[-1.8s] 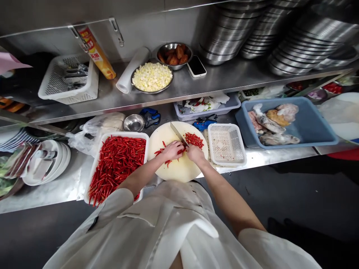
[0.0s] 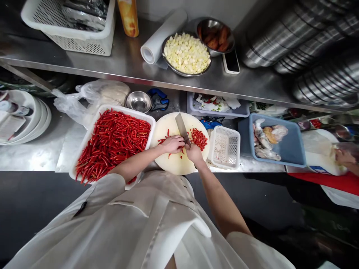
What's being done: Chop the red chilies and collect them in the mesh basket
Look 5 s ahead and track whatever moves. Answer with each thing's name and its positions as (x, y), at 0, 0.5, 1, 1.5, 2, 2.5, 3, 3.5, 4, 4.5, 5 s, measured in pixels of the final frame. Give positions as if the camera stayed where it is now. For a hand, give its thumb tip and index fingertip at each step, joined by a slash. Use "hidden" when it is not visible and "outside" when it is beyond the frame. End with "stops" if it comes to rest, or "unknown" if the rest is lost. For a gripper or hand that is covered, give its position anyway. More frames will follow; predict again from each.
steel cleaver: (182, 129) (183, 130) (193, 134) (192, 133) (189, 129) (190, 129) (194, 137) (194, 133) (195, 135) (188, 129) (188, 129)
handful of whole red chilies: (173, 145) (175, 146) (179, 144) (179, 144) (179, 144) (178, 144) (180, 143) (179, 144) (179, 144) stops
left hand: (181, 149)/(182, 149) (180, 142)/(181, 138) (189, 147)/(189, 136) (189, 145)/(190, 141) (186, 143)/(187, 141) (187, 142)/(187, 141) (201, 122)/(203, 117) (188, 147)/(191, 139) (185, 150)/(187, 142) (185, 147)/(187, 147) (186, 147)/(187, 148)
right hand: (187, 145)/(188, 147) (189, 142)/(187, 144) (199, 147)/(198, 148) (198, 147)/(197, 147) (194, 143)/(193, 143) (194, 142)/(193, 143) (197, 147)/(195, 147) (197, 148)/(195, 149) (198, 148)/(196, 149) (194, 144)/(194, 146) (192, 143)/(193, 145)

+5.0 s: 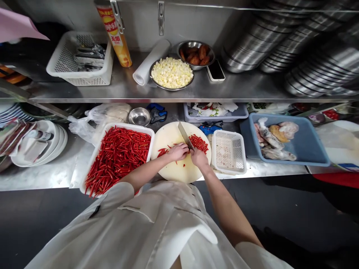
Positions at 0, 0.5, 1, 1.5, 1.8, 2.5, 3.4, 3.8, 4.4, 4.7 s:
steel cleaver: (186, 137) (185, 139) (184, 136) (192, 143) (192, 144) (185, 135) (181, 138) (181, 140) (185, 140) (184, 134)
left hand: (186, 155)/(187, 155) (184, 156)/(186, 155) (182, 154)/(184, 152) (189, 156)/(189, 147) (185, 155)/(182, 147) (185, 152)/(186, 151) (181, 156)/(182, 154) (177, 158)/(180, 154) (177, 150)/(177, 150) (198, 142)/(198, 142)
right hand: (191, 150)/(193, 152) (189, 152)/(191, 154) (189, 149)/(189, 151) (199, 156)/(198, 158) (198, 157)/(198, 159) (191, 147)/(192, 149) (187, 150)/(189, 153) (187, 153)/(188, 155) stops

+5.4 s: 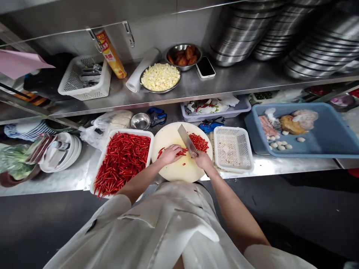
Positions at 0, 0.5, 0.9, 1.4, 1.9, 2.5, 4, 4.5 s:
steel cleaver: (187, 140) (186, 136) (184, 138) (182, 138) (180, 136) (177, 137) (191, 139) (193, 139)
left hand: (182, 156)/(183, 153) (186, 156)/(186, 155) (184, 157)/(186, 156) (181, 156)/(182, 156) (181, 156)/(182, 156) (180, 156)/(180, 157) (182, 151)/(183, 150) (188, 117)/(189, 114)
right hand: (193, 153)/(193, 155) (193, 151)/(195, 153) (190, 151)/(192, 153) (187, 152)/(190, 153) (186, 151)/(188, 152) (184, 152)/(186, 154) (198, 153)/(199, 153) (198, 153)/(199, 152)

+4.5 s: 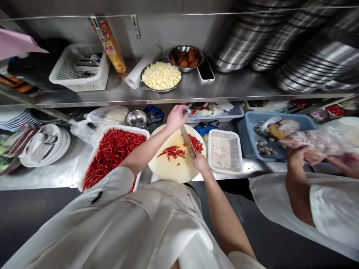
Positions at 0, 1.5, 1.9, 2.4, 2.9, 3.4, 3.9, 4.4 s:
steel cleaver: (187, 140) (181, 137) (179, 137) (177, 137) (174, 139) (173, 138) (172, 137) (170, 138)
left hand: (185, 120)/(186, 117) (180, 154)/(181, 154) (177, 156)/(179, 155) (175, 157)/(176, 156) (174, 156)/(175, 155) (171, 157)/(174, 156) stops
right hand: (191, 154)/(193, 154) (185, 150)/(187, 152) (183, 151)/(186, 153) (181, 151)/(183, 153) (179, 152)/(181, 155) (177, 152)/(179, 155) (175, 152)/(177, 156) (175, 150)/(177, 153)

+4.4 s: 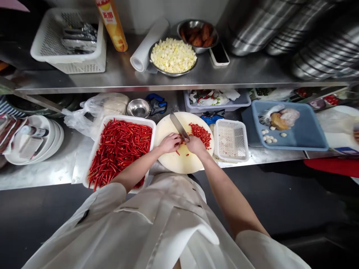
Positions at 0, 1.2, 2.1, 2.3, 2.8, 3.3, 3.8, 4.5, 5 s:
steel cleaver: (179, 127) (179, 130) (189, 128) (189, 129) (189, 131) (184, 127) (181, 126) (178, 129) (175, 127)
handful of whole red chilies: (177, 146) (177, 144) (182, 141) (183, 141) (182, 143) (180, 145) (179, 144) stops
left hand: (179, 145)/(181, 145) (177, 140)/(178, 137) (186, 144)/(185, 134) (187, 145)/(185, 137) (188, 144)/(187, 140) (184, 147)/(186, 144) (182, 147)/(183, 146) (178, 146)/(179, 145) (178, 147)/(179, 147)
right hand: (185, 139)/(187, 142) (185, 142)/(185, 144) (197, 141)/(195, 143) (197, 142)/(195, 143) (197, 142)/(196, 144) (191, 140)/(191, 142) (188, 140)/(188, 142) (185, 140)/(186, 143) (184, 142)/(185, 144)

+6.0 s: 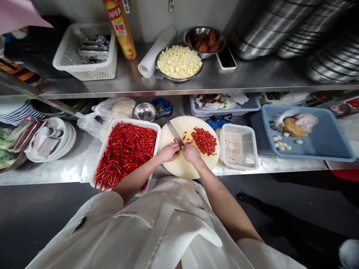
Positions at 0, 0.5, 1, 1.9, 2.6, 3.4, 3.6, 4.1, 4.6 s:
steel cleaver: (175, 134) (188, 132) (211, 133) (172, 135) (171, 139) (208, 145) (222, 147) (225, 148) (213, 157)
handful of whole red chilies: (177, 152) (181, 148) (183, 146) (176, 152) (173, 154) hidden hidden hidden hidden
left hand: (178, 153)/(181, 152) (175, 142)/(177, 141) (188, 136)/(187, 135) (176, 154)/(178, 154) (173, 161)/(168, 164) (182, 161)/(178, 145) (195, 152)/(189, 137) (217, 149)/(215, 134) (214, 141)/(210, 135)
right hand: (183, 148)/(184, 150) (191, 146)/(189, 150) (209, 149)/(206, 153) (181, 150)/(182, 152) (178, 152)/(180, 154) unknown

